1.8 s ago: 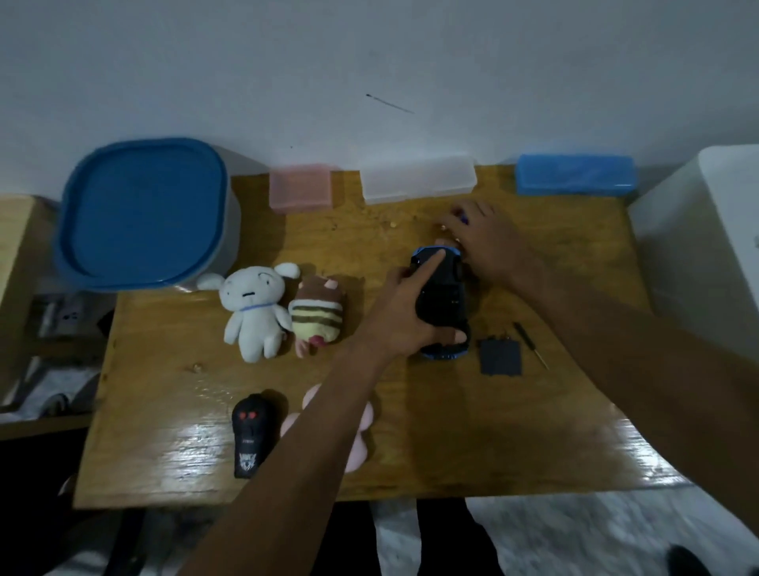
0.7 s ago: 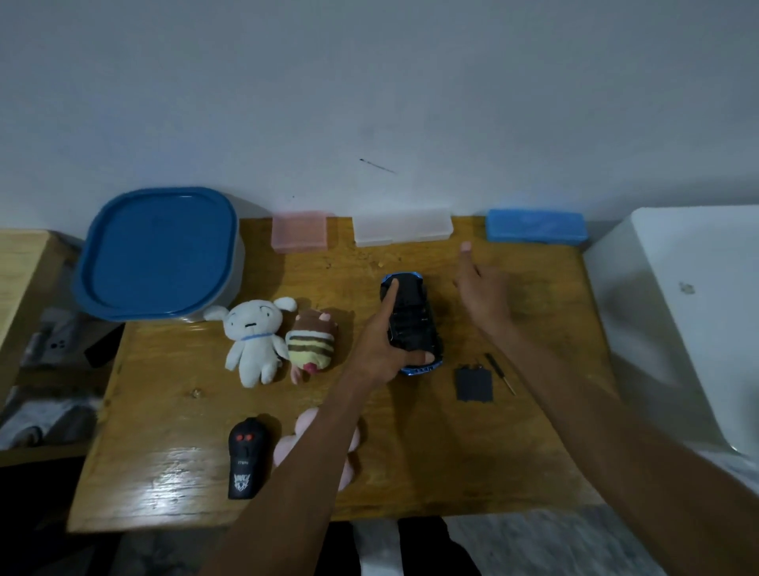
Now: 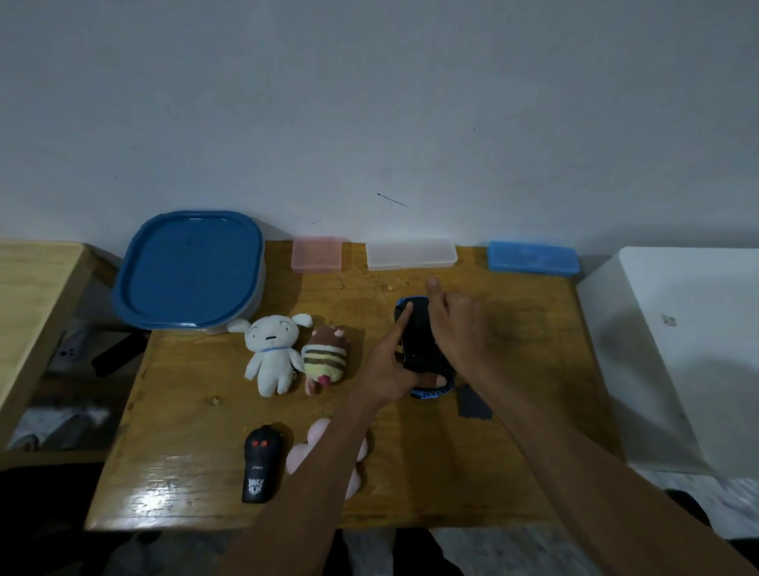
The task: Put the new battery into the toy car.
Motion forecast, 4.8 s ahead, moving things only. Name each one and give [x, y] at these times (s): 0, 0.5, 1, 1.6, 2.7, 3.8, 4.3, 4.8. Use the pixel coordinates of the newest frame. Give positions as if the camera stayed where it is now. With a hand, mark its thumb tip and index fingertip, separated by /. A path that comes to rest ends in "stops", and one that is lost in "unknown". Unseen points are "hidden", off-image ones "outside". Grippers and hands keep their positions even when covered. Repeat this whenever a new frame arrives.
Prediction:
blue toy car: [423, 347] [424, 343] [427, 340] [418, 324] [421, 318] [415, 330] [414, 328] [424, 325]
blue AA battery: hidden [433, 330] [430, 328] [423, 312] [420, 307] hidden hidden [420, 314]
left hand: [443, 379]/[408, 306] [442, 376]/[411, 300] [443, 375]/[416, 299] [432, 364]/[409, 285] [431, 357]/[408, 279] [426, 368]/[404, 292] [426, 368]/[407, 289] [436, 364]/[412, 289]
right hand: [435, 278]/[437, 321] [426, 288]/[439, 312] [428, 298]/[450, 318] [430, 310]/[439, 306] [450, 296]/[446, 307] [407, 320]/[409, 306] [412, 325]/[413, 324] [429, 279]/[436, 296]

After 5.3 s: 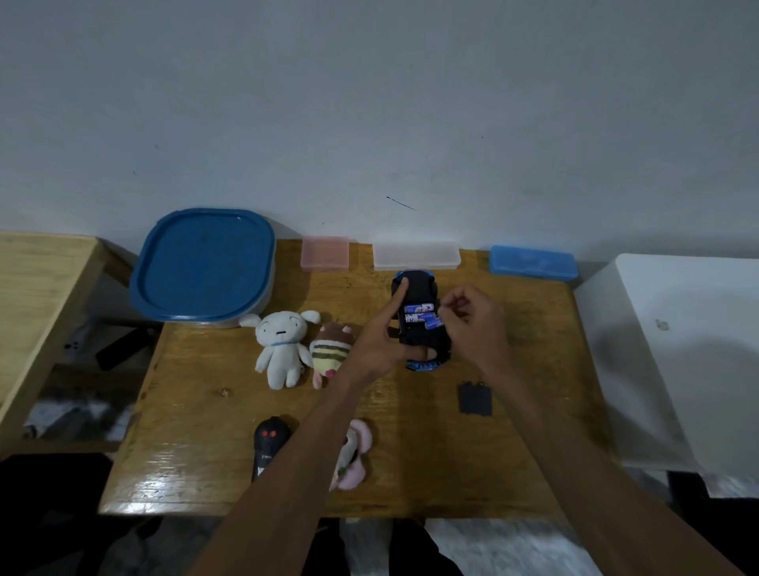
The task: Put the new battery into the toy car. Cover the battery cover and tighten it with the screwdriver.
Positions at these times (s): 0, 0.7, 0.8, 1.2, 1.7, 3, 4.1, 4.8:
blue toy car: [421, 319] [420, 306] [422, 309] [431, 317] [445, 317] [430, 322] [444, 332] [442, 335]
blue AA battery: [419, 308] [420, 296] [421, 299] [432, 308] [444, 309] hidden hidden hidden
blue AA battery: [419, 317] [420, 306] [422, 309] [431, 318] [444, 318] hidden hidden hidden
black battery cover: [474, 399] [474, 399] [474, 399] [474, 399] [476, 400] [433, 321] [446, 334] [446, 336]
small screwdriver: hidden hidden hidden [500, 393] [500, 393] [500, 393] hidden [494, 366]
left hand: [428, 357]/[407, 285] [429, 348]/[408, 272] [429, 352]/[411, 276] [437, 358]/[422, 285] [447, 360]/[435, 282] [433, 362]/[425, 284] [446, 369]/[444, 306] [444, 367]/[440, 310]
right hand: [442, 309]/[446, 304] [441, 317]/[442, 308] [441, 319]/[442, 312] [445, 323]/[449, 319] [470, 376]/[473, 378] [447, 305]/[445, 300] [454, 313]/[467, 310] [488, 370]/[488, 367]

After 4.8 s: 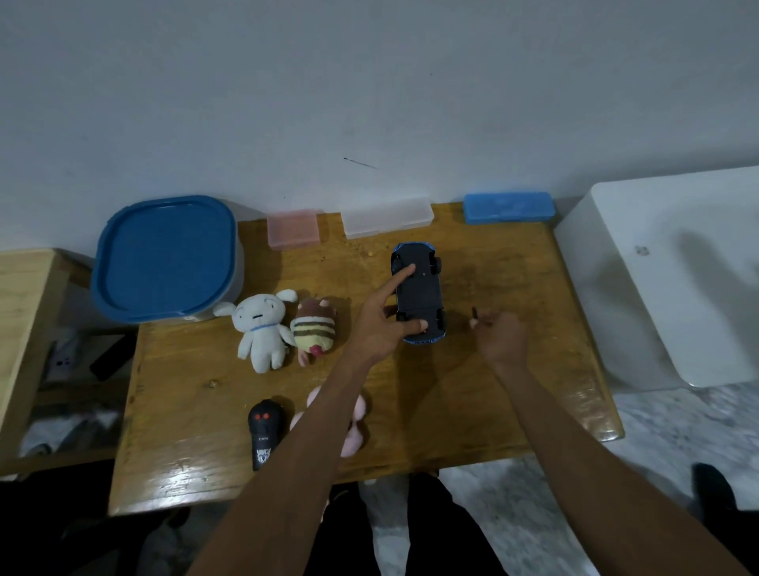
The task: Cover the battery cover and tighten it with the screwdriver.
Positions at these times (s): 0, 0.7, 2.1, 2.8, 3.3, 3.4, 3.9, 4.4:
black battery cover: [419, 293] [404, 287] [409, 296] [420, 295] stops
small screwdriver: [477, 317] [432, 246] [425, 242] [435, 242] [437, 240] [437, 238] [445, 239] [444, 238]
right hand: [473, 322]/[473, 319] [439, 242]/[443, 235] [420, 241]/[432, 230] [429, 239]/[442, 234] [436, 235]/[442, 222] [440, 237]/[442, 219] [441, 237]/[451, 222] [437, 237]/[449, 226]

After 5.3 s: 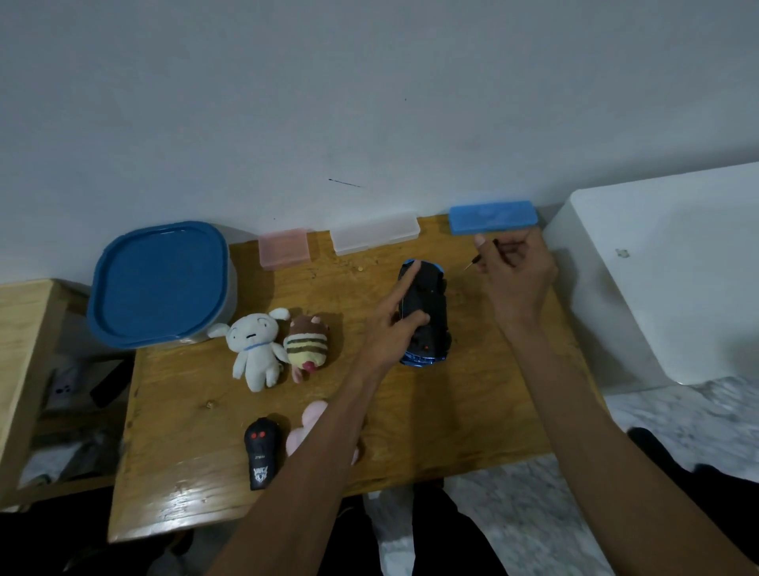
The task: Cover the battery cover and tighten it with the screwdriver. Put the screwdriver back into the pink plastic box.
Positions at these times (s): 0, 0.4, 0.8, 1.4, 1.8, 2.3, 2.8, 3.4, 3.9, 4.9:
blue toy car: [423, 312] [437, 319] [443, 319] [436, 324] [431, 319] [423, 327] stops
black battery cover: [426, 311] [437, 315] [447, 315] hidden hidden hidden hidden hidden hidden hidden
small screwdriver: [477, 258] [496, 262] [506, 263] [479, 262] [454, 268] [434, 250] [318, 245] [307, 225] [298, 211] [286, 251]
left hand: [425, 315]/[415, 262] [438, 315]/[416, 255] [451, 323]/[440, 274] [453, 316]/[437, 283] [456, 337]/[444, 292] [456, 325]/[420, 279] [291, 265]/[275, 251] [269, 263]/[275, 247] [268, 257]/[246, 218] [269, 261]/[247, 219]
right hand: [481, 234]/[498, 241] [507, 235]/[522, 241] [517, 238]/[529, 245] [500, 245]/[500, 256] [469, 269]/[457, 258] [438, 251]/[431, 251] [316, 247]/[307, 245] [294, 256]/[281, 241] [288, 218]/[295, 207] [296, 228]/[293, 209]

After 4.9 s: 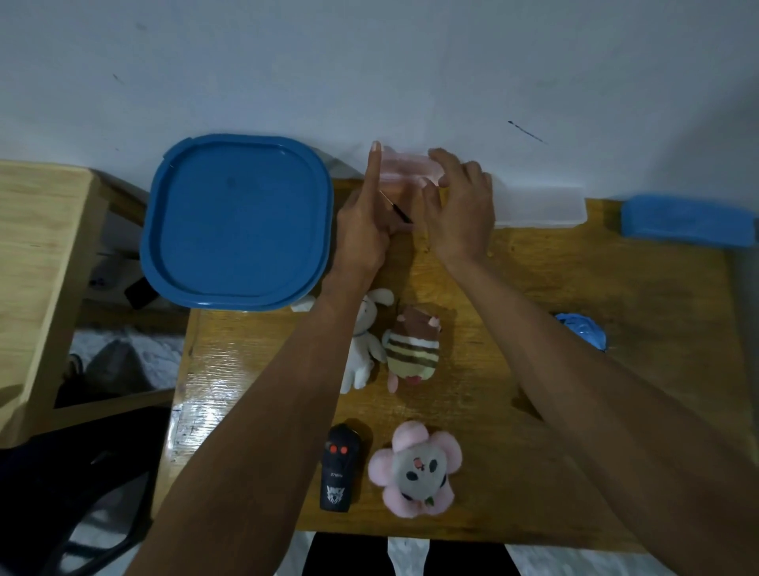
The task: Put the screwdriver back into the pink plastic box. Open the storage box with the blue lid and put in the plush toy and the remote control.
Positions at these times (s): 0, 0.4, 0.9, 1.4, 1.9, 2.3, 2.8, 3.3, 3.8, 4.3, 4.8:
pink plastic box: [404, 200] [402, 200] [402, 199] [390, 194] [405, 199] stops
blue storage box lid: [237, 222] [237, 222] [237, 222] [237, 222] [245, 222] [245, 221] [243, 225] [244, 216] [237, 209] [192, 288] [239, 428]
left hand: [378, 217]/[365, 152] [393, 220]/[383, 184] [380, 216]/[394, 210] [373, 213]/[377, 175] [228, 253]/[183, 198] [226, 260]/[176, 209] [225, 266]/[173, 216] [231, 261]/[176, 204] [218, 258]/[161, 193] [174, 372]/[88, 274] [229, 511]/[164, 422]
right hand: [432, 182]/[434, 152] [426, 220]/[423, 208] [426, 210]/[424, 196] [398, 163]/[399, 156] [267, 246]/[317, 188] [264, 255]/[318, 196] [262, 251]/[316, 196] [273, 241]/[318, 182] [279, 233]/[313, 194] [218, 330]/[277, 232] [266, 466]/[305, 389]

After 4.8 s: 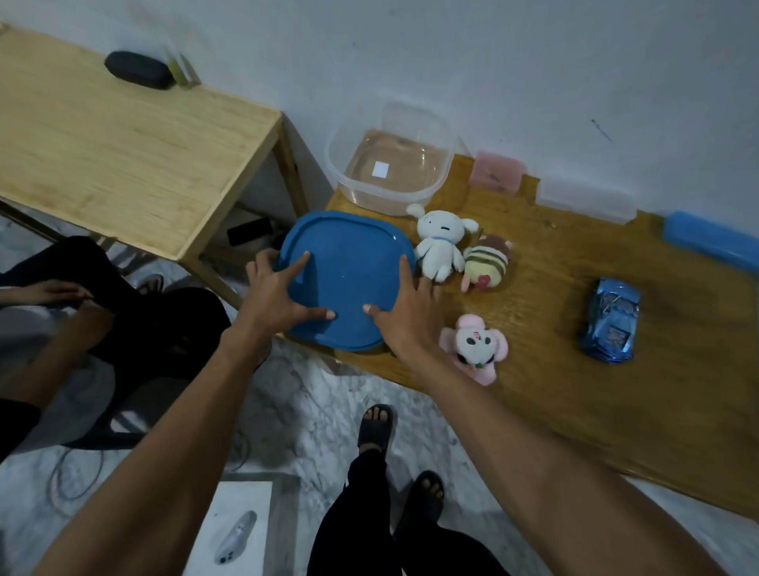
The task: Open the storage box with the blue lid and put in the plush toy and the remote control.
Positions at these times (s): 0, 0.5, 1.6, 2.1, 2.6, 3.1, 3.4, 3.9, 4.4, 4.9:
white dog plush: [440, 243] [440, 243] [473, 180] [385, 134] [386, 157] [376, 146] stops
brown and yellow striped plush: [485, 262] [485, 262] [519, 192] [420, 133] [409, 153] [417, 160] [417, 160] [417, 160] [417, 160] hidden
pink flower plush: [474, 348] [474, 348] [474, 348] [474, 348] [474, 348] [474, 348] [474, 348] [472, 357] [477, 220] [411, 146]
black remote control: [410, 336] [410, 336] [410, 336] [410, 336] [410, 336] [410, 336] [410, 336] [426, 337] [419, 215] [370, 153]
left hand: [339, 313]/[303, 255] [361, 290]/[328, 243] [479, 198]/[480, 150] [386, 142]/[379, 104] [370, 152]/[377, 124] [431, 206]/[423, 187] [436, 319]/[429, 282] [423, 346]/[433, 311] [445, 230]/[428, 180] [375, 164]/[380, 128]
right hand: [366, 300]/[409, 255] [392, 279]/[417, 260] [498, 214]/[534, 161] [411, 150]/[427, 107] [402, 167]/[418, 131] [466, 183]/[473, 171] [461, 303]/[466, 280] [458, 351]/[471, 317] [468, 216]/[491, 176] [405, 154]/[424, 113]

